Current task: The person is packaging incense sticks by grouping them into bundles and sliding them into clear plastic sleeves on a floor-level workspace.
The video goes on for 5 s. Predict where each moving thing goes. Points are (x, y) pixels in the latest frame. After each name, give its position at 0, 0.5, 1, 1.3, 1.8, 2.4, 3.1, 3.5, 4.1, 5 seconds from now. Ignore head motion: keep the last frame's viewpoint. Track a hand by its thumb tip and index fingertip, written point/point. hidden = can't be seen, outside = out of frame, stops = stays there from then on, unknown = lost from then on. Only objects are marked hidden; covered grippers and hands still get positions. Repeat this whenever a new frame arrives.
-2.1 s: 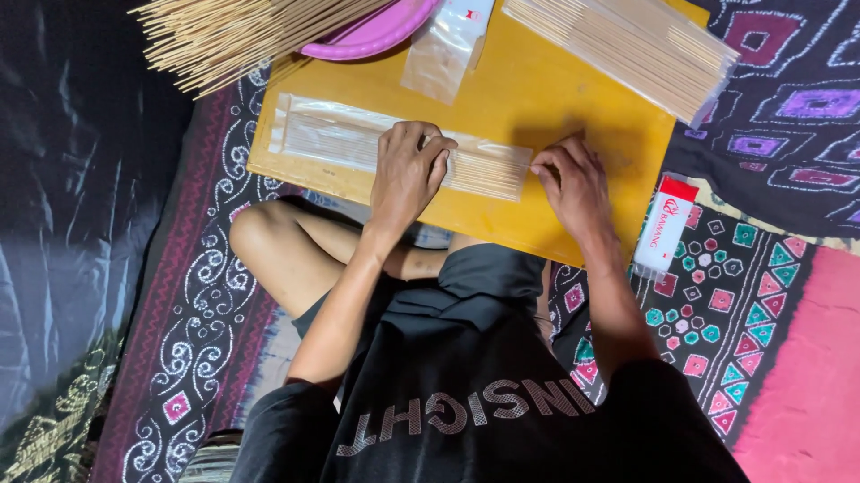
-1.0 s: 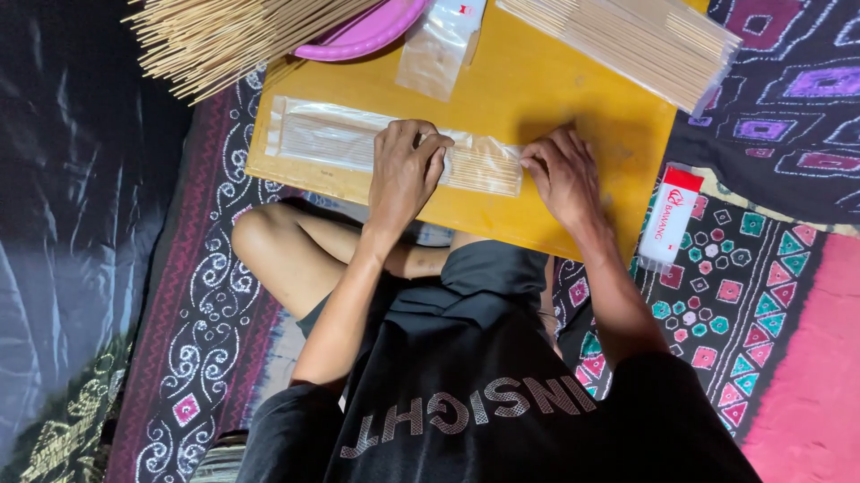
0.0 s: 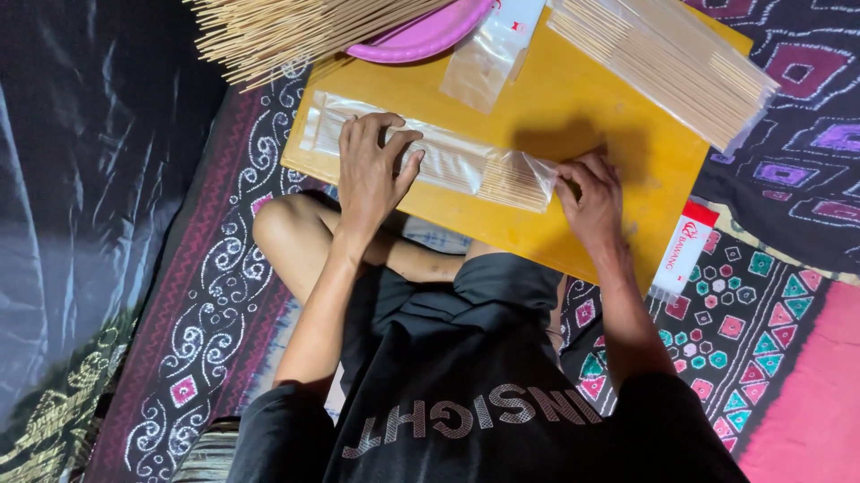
clear plastic sleeve of incense sticks: (429, 152) (433, 155) (437, 155) (437, 154) (436, 157) (431, 157) (443, 170) stops
left hand: (423, 152)/(418, 140) (428, 152)/(422, 140) (434, 152)/(429, 137) (431, 152)/(426, 138) (458, 172)/(451, 131) (417, 155)/(388, 105) (389, 40)/(383, 38) (388, 53)/(382, 35) (387, 29)/(379, 24) (436, 148)/(437, 141)
right hand: (555, 180)/(557, 175) (430, 185)/(430, 139) (496, 212)/(544, 161) (506, 205)/(554, 157) (445, 210)/(472, 151) (449, 196)/(469, 148) (415, 24)/(406, 11) (413, 46)/(403, 21) (414, 44)/(408, 27) (544, 139)/(542, 130)

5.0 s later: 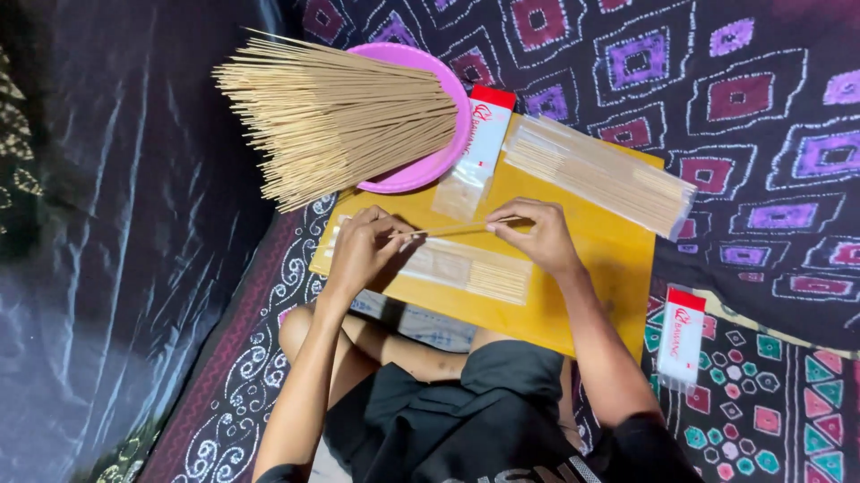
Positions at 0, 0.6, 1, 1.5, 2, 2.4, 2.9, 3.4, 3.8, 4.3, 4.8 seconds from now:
thin tan incense stick: (433, 233) (535, 266) (510, 255) (555, 267) (598, 282) (628, 298) (627, 300) (626, 300) (626, 298) (611, 293) (562, 276)
left hand: (408, 242)/(408, 237) (520, 292)/(523, 284) (510, 249)/(509, 239) (464, 250)/(462, 242) (517, 266)/(521, 260) (513, 271)/(520, 253) (518, 273)/(520, 253) (514, 276)/(516, 261) (514, 267)/(524, 252) (515, 267)/(521, 253) (464, 267)/(466, 249)
right hand: (492, 230)/(487, 224) (537, 255)/(536, 246) (515, 275)/(514, 259) (566, 283)/(565, 274) (571, 287)/(567, 277) (597, 295)/(594, 288) (596, 299)/(597, 288) (596, 302)/(595, 292) (596, 300)/(596, 291) (582, 296)/(582, 284) (552, 279)/(548, 273)

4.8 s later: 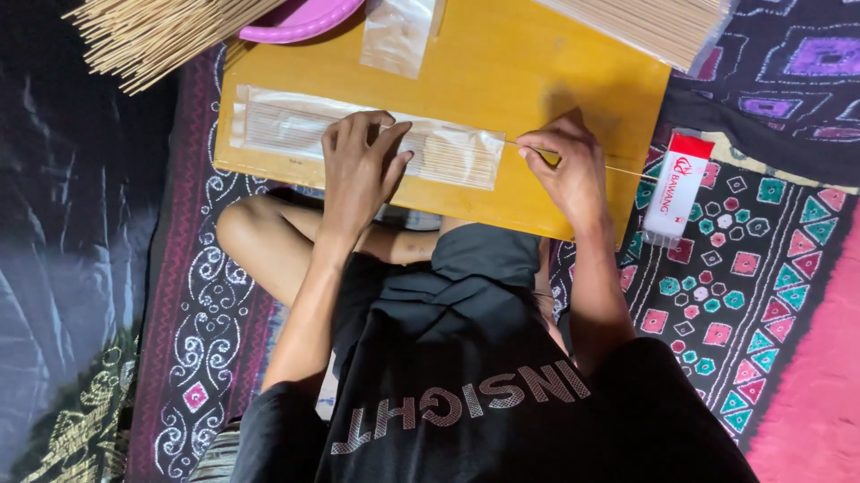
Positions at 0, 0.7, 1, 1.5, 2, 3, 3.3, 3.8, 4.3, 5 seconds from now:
clear plastic sleeve of incense sticks: (367, 138) (361, 141) (360, 141) (354, 143) (357, 143) (359, 143) (358, 143) (356, 141) (349, 142) (345, 140)
thin tan incense stick: (537, 148) (476, 142) (455, 142) (422, 139) (419, 137) (415, 141) (412, 141) (376, 133) (355, 128) hidden
left hand: (411, 154)/(410, 129) (407, 157)/(411, 131) (405, 157)/(406, 133) (402, 157)/(402, 133) (402, 157)/(402, 133) (403, 158)/(403, 133) (402, 158)/(402, 134) (400, 157)/(400, 133) (354, 147)/(351, 127) (352, 143)/(352, 127)
right hand: (524, 152)/(519, 145) (526, 154)/(523, 147) (550, 162)/(549, 156) (498, 155)/(498, 148) (526, 158)/(527, 154) (539, 160)/(540, 152) (538, 156)/(538, 151) (499, 148)/(498, 142) (485, 148)/(478, 142) (418, 147)/(407, 126)

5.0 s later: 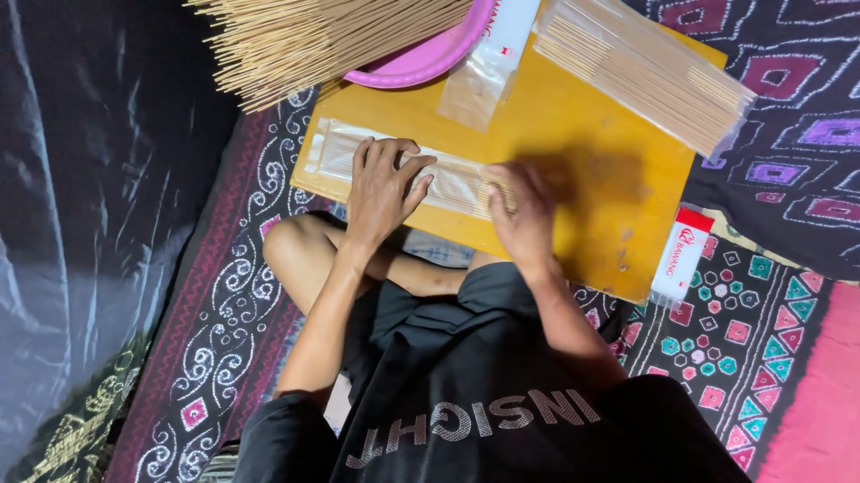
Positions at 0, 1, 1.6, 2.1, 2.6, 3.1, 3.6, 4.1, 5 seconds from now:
clear plastic sleeve of incense sticks: (419, 172) (426, 174) (439, 169) stops
thin tan incense stick: hidden hidden hidden hidden hidden (479, 96) (516, 128) (539, 136) (584, 186)
left hand: (430, 175)/(432, 162) (418, 177)/(392, 126) (380, 39)/(373, 27) (372, 35)/(369, 18) (383, 17)/(371, 12) (445, 127)/(452, 112) (510, 140)/(510, 124) (506, 128)/(506, 116) (482, 168)/(483, 159)
right hand: (490, 189)/(486, 170) (469, 219)/(496, 169) (422, 33)/(415, 23) (412, 24)/(414, 13) (437, 13)/(437, 2) (541, 49)/(546, 37) (530, 85)/(531, 68) (526, 144)/(521, 124) (597, 204)/(594, 195)

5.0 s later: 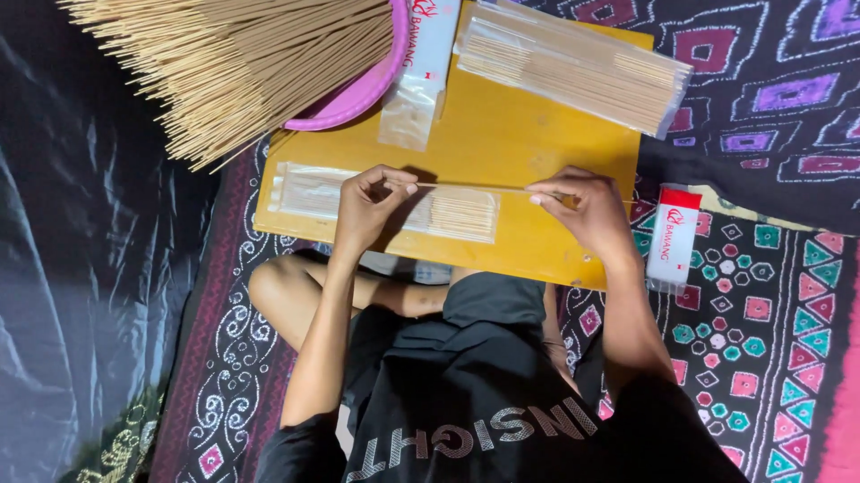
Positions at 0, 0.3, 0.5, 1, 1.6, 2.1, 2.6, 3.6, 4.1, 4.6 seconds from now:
clear plastic sleeve of incense sticks: (383, 203) (383, 203) (383, 203) (383, 203) (366, 191) (365, 191) (365, 193) (370, 196) stops
thin tan incense stick: (517, 189) (534, 195) (546, 194) (573, 202) (608, 211) (598, 210) (594, 206) (467, 195) (445, 193) (442, 194)
left hand: (415, 190)/(414, 182) (418, 189)/(423, 182) (431, 180)/(434, 174) (464, 185)/(465, 181) (463, 208)/(466, 186) (462, 209)/(465, 186) (464, 209)/(466, 187) (405, 192)/(406, 187) (408, 195)/(417, 185) (409, 196)/(419, 196)
right hand: (536, 203)/(530, 195) (567, 210)/(562, 200) (574, 209)/(567, 200) (559, 209)/(554, 200) (580, 213)/(577, 204) (572, 217)/(569, 206) (564, 208)/(560, 200) (542, 211)/(541, 201) (537, 209)/(537, 205) (535, 211)/(534, 205)

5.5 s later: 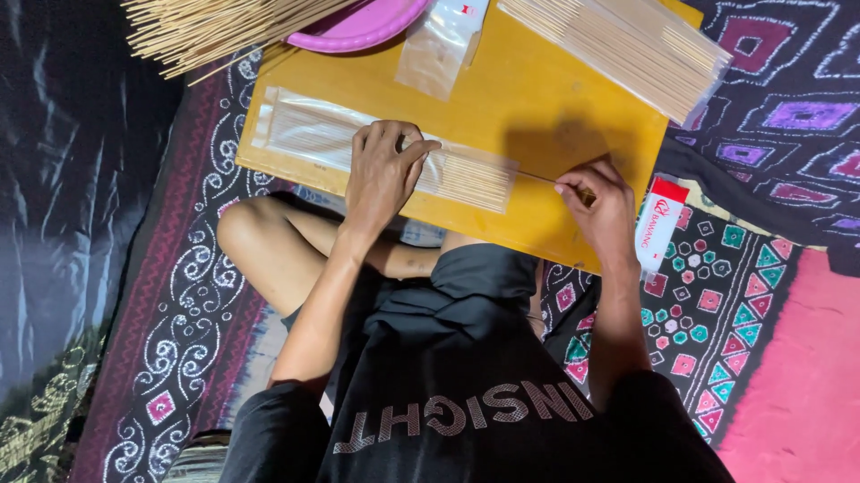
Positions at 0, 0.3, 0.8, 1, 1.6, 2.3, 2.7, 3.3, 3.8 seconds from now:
thin tan incense stick: (454, 156) (447, 156) (448, 156) (445, 157) (430, 152) (411, 151) (410, 151) (400, 143) hidden
left hand: (425, 151)/(436, 151) (426, 151)/(439, 152) (429, 152)/(443, 152) (431, 155)/(443, 154) (432, 154)/(447, 155) (427, 157)/(445, 157) (427, 156)/(443, 155) (427, 153)/(446, 151) (377, 159)/(375, 117)
right hand: (556, 187)/(558, 181) (546, 187)/(548, 182) (548, 185)/(551, 179) (554, 189)/(557, 185) (541, 186)/(544, 181) (520, 182)/(523, 178) (528, 182)/(531, 177) (516, 172)/(521, 167) (383, 188)/(377, 135)

